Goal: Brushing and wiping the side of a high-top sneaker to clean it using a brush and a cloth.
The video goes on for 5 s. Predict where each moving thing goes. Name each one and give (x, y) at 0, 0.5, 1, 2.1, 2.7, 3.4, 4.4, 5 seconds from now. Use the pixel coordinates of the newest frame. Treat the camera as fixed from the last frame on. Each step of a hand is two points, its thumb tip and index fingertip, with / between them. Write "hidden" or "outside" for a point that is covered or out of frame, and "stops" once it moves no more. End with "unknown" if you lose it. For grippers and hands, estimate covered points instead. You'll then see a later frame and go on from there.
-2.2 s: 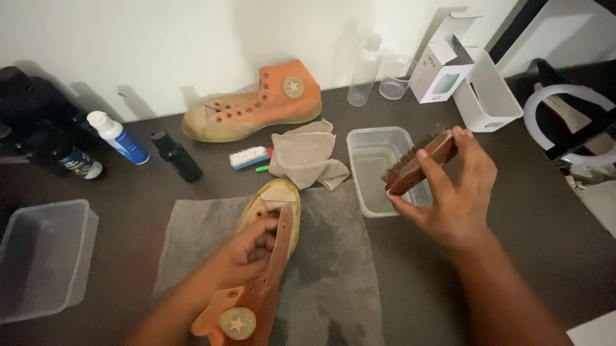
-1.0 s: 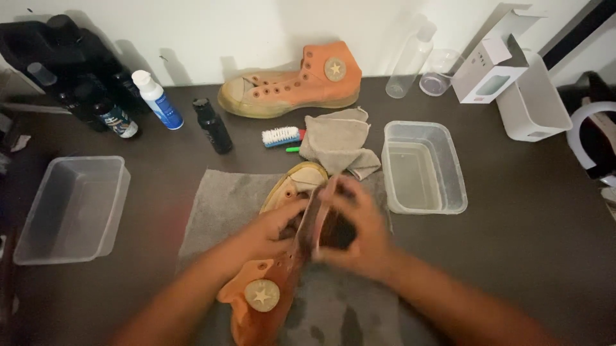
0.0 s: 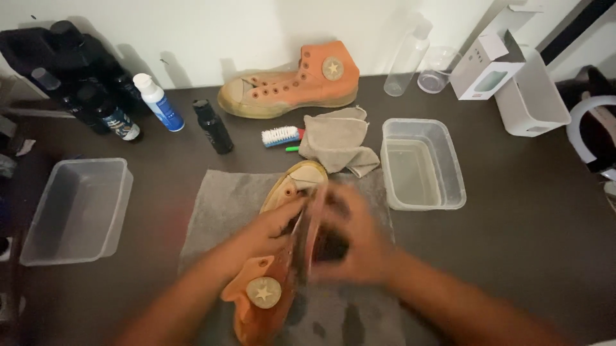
wooden shoe brush: (310, 234) (307, 243) (305, 252) (328, 202) (308, 266) (314, 235) (306, 242) (293, 279)
left hand: (305, 231)/(319, 200) (302, 231)/(320, 199) (299, 233)/(313, 200) (309, 232)/(323, 205) (304, 234)/(318, 202) (304, 241)/(322, 199) (300, 234)/(314, 207) (297, 249)/(320, 220)
right hand: (307, 277)/(309, 207) (292, 290)/(293, 215) (307, 307)/(298, 235) (314, 235)/(332, 176) (318, 313)/(299, 245) (318, 284)/(309, 209) (304, 291)/(302, 221) (292, 331)/(285, 272)

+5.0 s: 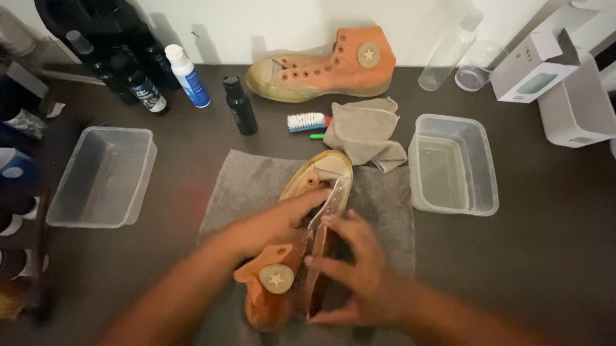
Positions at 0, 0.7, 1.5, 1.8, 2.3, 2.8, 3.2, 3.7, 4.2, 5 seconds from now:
wooden shoe brush: (315, 269) (322, 276) (331, 230) (316, 266) (348, 204) (321, 259) (333, 231) (336, 213) (318, 258) (347, 196)
orange high-top sneaker: (294, 241) (298, 241) (298, 240) (295, 241) (299, 240) stops
left hand: (320, 240)/(347, 213) (330, 245)/(357, 206) (333, 248)/(358, 196) (327, 246)/(355, 213) (336, 244)/(361, 193) (333, 245)/(355, 186) (338, 250)/(363, 205) (336, 252)/(361, 196) (337, 244)/(359, 189) (343, 238)/(363, 192)
right hand: (309, 321)/(308, 261) (319, 331)/(316, 264) (321, 277)/(327, 206) (313, 320)/(311, 247) (327, 239)/(349, 181) (315, 315)/(319, 237) (324, 279)/(334, 204) (319, 261)/(345, 184) (318, 315)/(320, 234) (332, 227)/(361, 163)

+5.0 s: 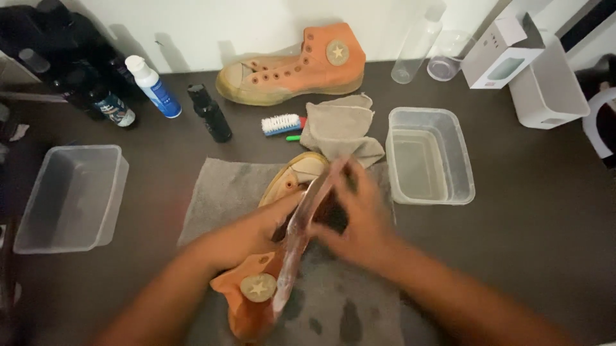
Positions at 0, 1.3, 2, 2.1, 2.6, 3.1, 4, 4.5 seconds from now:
wooden shoe brush: (321, 197) (301, 238) (303, 233) (327, 193) (286, 282) (310, 216) (286, 275) (313, 207)
left hand: (314, 241)/(334, 192) (304, 254)/(327, 202) (313, 253)/(335, 190) (317, 244)/(337, 189) (304, 245)/(326, 198) (306, 245)/(328, 195) (304, 244)/(327, 201) (311, 247)/(335, 194)
right hand: (308, 229)/(331, 162) (298, 289)/(300, 210) (302, 283)/(310, 205) (311, 229)/(344, 163) (285, 341)/(286, 246) (303, 265)/(321, 180) (285, 331)/(286, 244) (300, 251)/(314, 178)

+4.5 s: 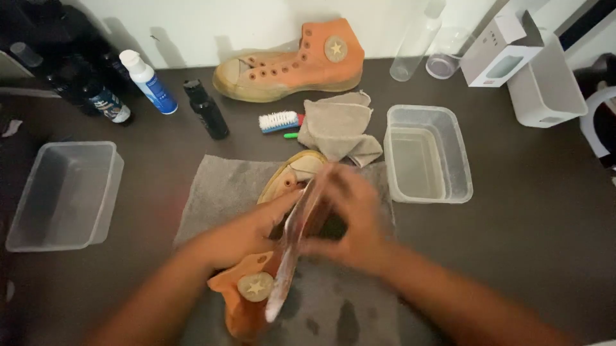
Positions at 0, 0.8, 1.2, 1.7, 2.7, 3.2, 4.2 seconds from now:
wooden shoe brush: (311, 207) (312, 213) (297, 241) (304, 231) (297, 251) (322, 201) (328, 191)
left hand: (309, 247)/(333, 194) (309, 255)/(329, 193) (304, 254)/(325, 191) (304, 252)/(326, 195) (295, 244)/(326, 195) (310, 246)/(328, 192) (310, 239)/(329, 193)
right hand: (298, 250)/(312, 178) (297, 260)/(313, 184) (289, 297)/(296, 211) (299, 281)/(302, 199) (303, 305)/(299, 221) (308, 235)/(333, 168) (312, 226)/(344, 157)

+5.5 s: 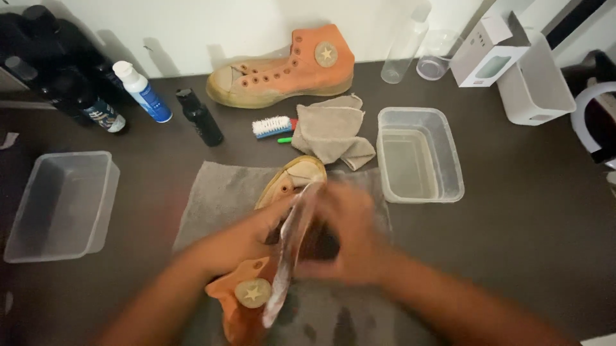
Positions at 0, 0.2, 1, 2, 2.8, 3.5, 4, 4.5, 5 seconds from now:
wooden shoe brush: (303, 229) (291, 259) (294, 258) (289, 286) (315, 214) (306, 220) (289, 254) (299, 236) (302, 234)
right hand: (291, 272)/(295, 201) (292, 311)/(292, 223) (299, 312)/(293, 243) (296, 337)/(289, 252) (301, 250)/(313, 191) (298, 263)/(307, 192) (291, 315)/(281, 235) (297, 286)/(299, 208) (287, 282)/(304, 199)

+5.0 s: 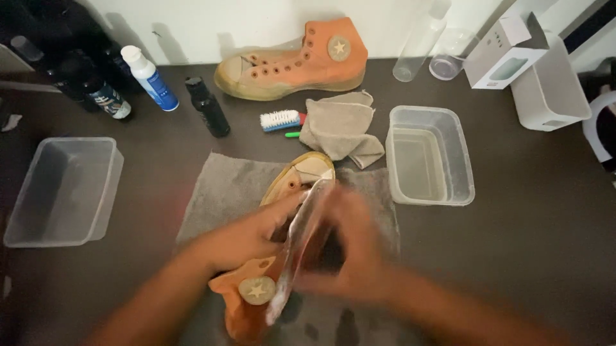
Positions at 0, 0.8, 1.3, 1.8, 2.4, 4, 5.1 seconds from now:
wooden shoe brush: (310, 235) (316, 246) (303, 253) (283, 294) (317, 237) (301, 260) (313, 235)
orange high-top sneaker: (276, 249) (269, 261) (266, 266) (267, 260) (273, 254) stops
left hand: (308, 250)/(332, 197) (304, 261)/(331, 211) (295, 277)/(329, 227) (301, 220)/(316, 231) (309, 208)/(332, 207) (299, 228)/(324, 228) (303, 223)/(328, 219)
right hand: (293, 283)/(313, 199) (322, 308)/(336, 209) (298, 303)/(300, 231) outside/(270, 276) (303, 282)/(321, 215) (291, 306)/(293, 259) (296, 294)/(305, 237)

